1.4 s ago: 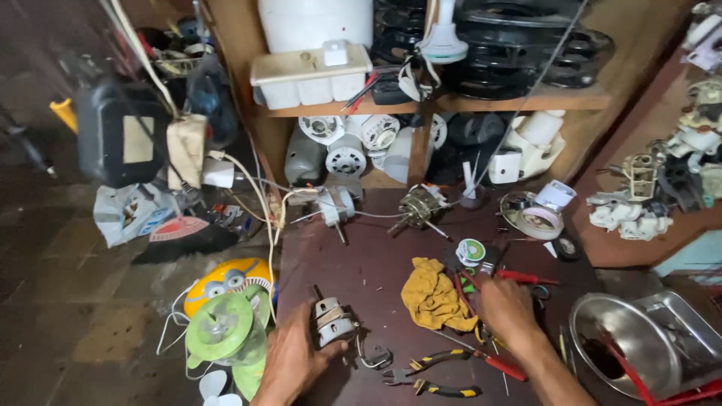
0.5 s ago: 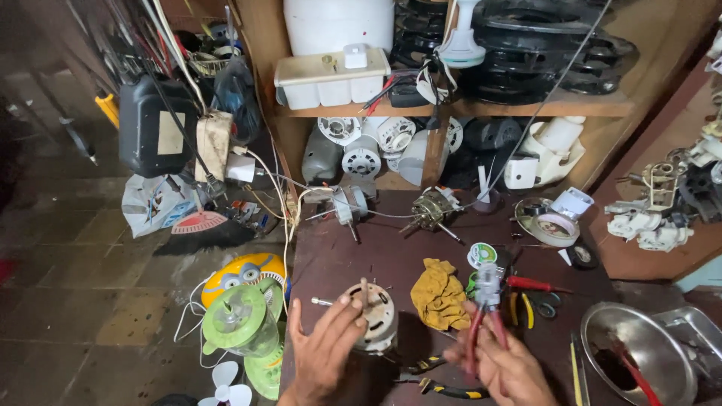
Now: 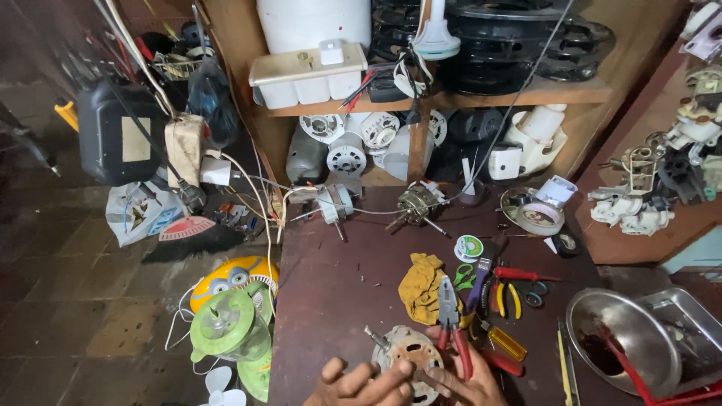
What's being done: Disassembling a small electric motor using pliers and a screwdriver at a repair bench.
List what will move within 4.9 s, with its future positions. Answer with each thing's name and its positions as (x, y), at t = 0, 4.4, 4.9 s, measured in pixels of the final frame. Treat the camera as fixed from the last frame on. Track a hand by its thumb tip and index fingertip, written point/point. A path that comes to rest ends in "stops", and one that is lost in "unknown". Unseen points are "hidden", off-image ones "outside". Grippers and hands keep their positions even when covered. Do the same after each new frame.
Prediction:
small metal fan motor: (407, 363) (342, 343) (332, 359)
left hand: (407, 383)/(399, 382) (341, 340)/(350, 325) (322, 356)/(334, 328)

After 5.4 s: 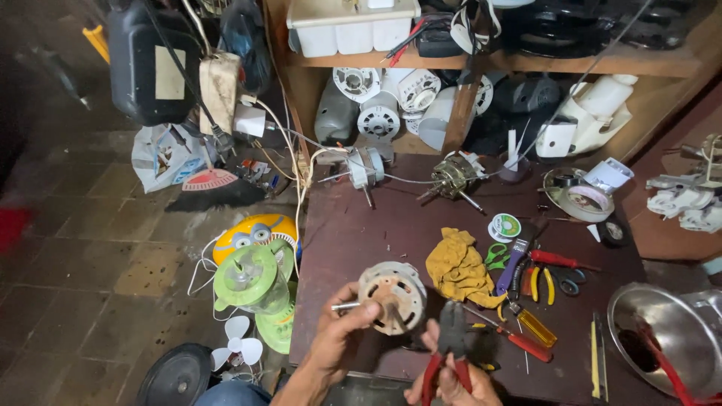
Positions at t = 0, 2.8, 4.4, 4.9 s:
small metal fan motor: (391, 298) (377, 292) (388, 301) (361, 293)
red-handled combination pliers: (449, 355) (463, 372) (434, 377) (513, 296)
left hand: (377, 311)/(377, 292) (364, 292)/(373, 289) (375, 302)/(387, 303) (338, 286)/(379, 317)
right hand: (446, 363)/(427, 334) (468, 388)/(443, 388) (442, 404)/(412, 393) (498, 327)/(517, 290)

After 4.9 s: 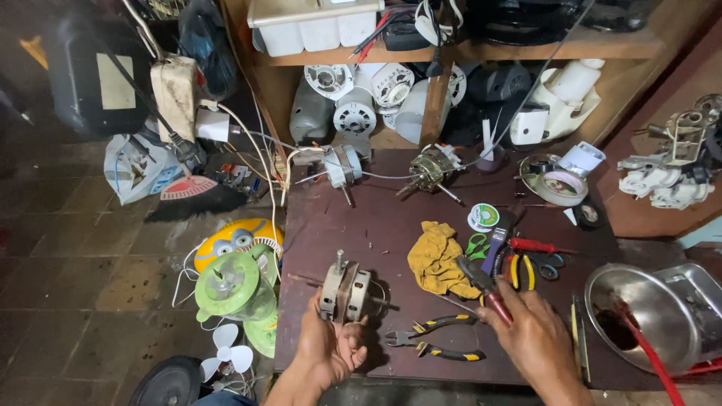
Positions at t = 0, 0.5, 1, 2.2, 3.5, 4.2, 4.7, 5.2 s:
small metal fan motor: (344, 293) (335, 290) (333, 288) (355, 313) (359, 313) stops
red-handled combination pliers: (486, 289) (498, 284) (506, 302) stops
screwdriver with orange-red handle: (472, 311) (472, 311) (478, 321) (417, 343) (411, 336) (417, 318) stops
left hand: (321, 288)/(363, 316) (310, 291)/(359, 313) (298, 290)/(357, 326) (366, 320)/(349, 282) (380, 328)/(355, 286) (379, 330)/(352, 289) (378, 333)/(357, 294) (379, 332)/(357, 294)
right hand: (481, 316)/(499, 279) (494, 306)/(510, 268) (494, 329)/(479, 300) (421, 344)/(407, 316) (411, 324)/(409, 306) (407, 316)/(411, 317) (405, 316)/(410, 313) (403, 317)/(408, 312)

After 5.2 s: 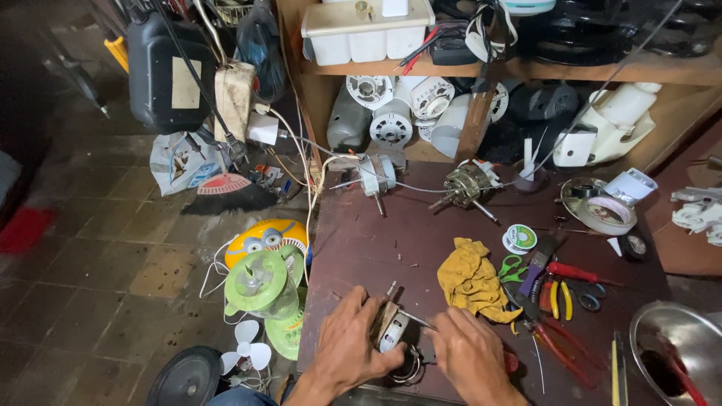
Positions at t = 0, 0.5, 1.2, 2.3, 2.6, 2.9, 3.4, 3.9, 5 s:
right hand: (427, 332)/(433, 327) (424, 334)/(437, 330) (430, 337)/(429, 332) (431, 336)/(434, 331) (433, 337)/(428, 319) (427, 337)/(436, 329) (423, 335)/(428, 324) (426, 336)/(425, 323) (410, 317)/(410, 315)

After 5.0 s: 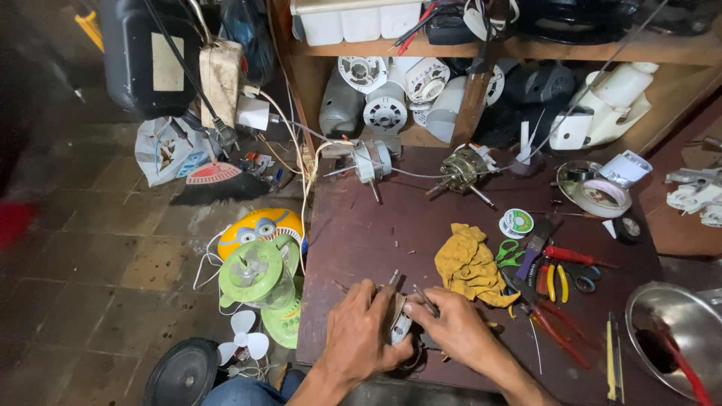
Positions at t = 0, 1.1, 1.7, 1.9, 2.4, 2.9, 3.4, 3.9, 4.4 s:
small metal fan motor: (396, 319) (390, 319) (386, 320) (383, 318) (390, 318) (374, 303) (378, 303) stops
screwdriver with orange-red handle: (461, 323) (458, 332) (473, 353) (477, 351) (534, 335) (448, 364) (445, 360) (435, 359) (440, 349)
small metal screw: (414, 297) (411, 254) stops
left hand: (409, 337)/(392, 291) (383, 291)/(383, 285) (391, 267)/(393, 268) (390, 255)/(389, 251) (396, 293)/(363, 262) (382, 335)/(351, 305) (378, 327)/(356, 298) (379, 328)/(358, 299) (384, 331)/(361, 301)
right hand: (409, 305)/(409, 302) (426, 332)/(423, 325) (442, 345)/(441, 335) (449, 341)/(449, 331) (528, 295)/(515, 283) (438, 360)/(425, 331) (433, 365)/(415, 340) (416, 356)/(403, 337) (429, 354)/(416, 332)

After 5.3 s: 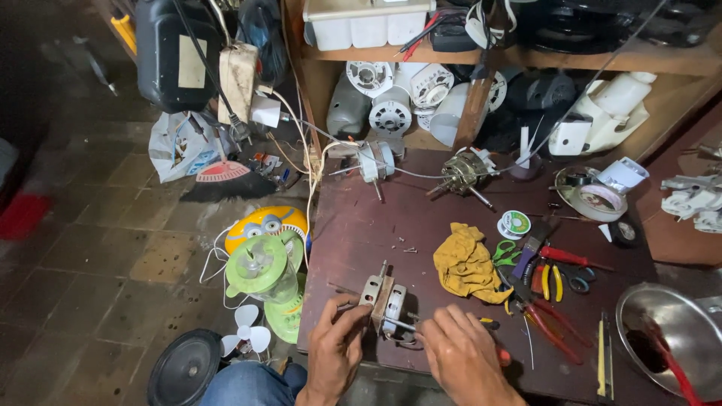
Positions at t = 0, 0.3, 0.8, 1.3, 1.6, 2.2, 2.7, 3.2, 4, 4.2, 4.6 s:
screwdriver with orange-red handle: (451, 339) (451, 341) (451, 339) (451, 341) (455, 338) (458, 337) (458, 342) (454, 350) (450, 345) (450, 319) (442, 285)
small metal screw: hidden hidden hidden hidden hidden hidden hidden hidden (386, 328) (416, 297) (414, 266)
left hand: (354, 326)/(371, 311) (354, 329)/(374, 307) (357, 327)/(374, 307) (357, 325)/(373, 307) (360, 323)/(373, 307) (361, 323)/(373, 307) (362, 323)/(372, 307) (364, 321)/(371, 307) (364, 322)/(374, 311) (365, 321)/(371, 312) (361, 269)/(368, 263)
right hand: (419, 335)/(426, 336) (426, 341)/(414, 317) (422, 337)/(412, 318) (420, 332)/(418, 329) (417, 339)/(409, 314) (425, 336)/(412, 320) (422, 333)/(413, 329) (421, 342)/(413, 333) (397, 338)/(392, 319) (425, 309)/(423, 304) (419, 280)/(427, 262)

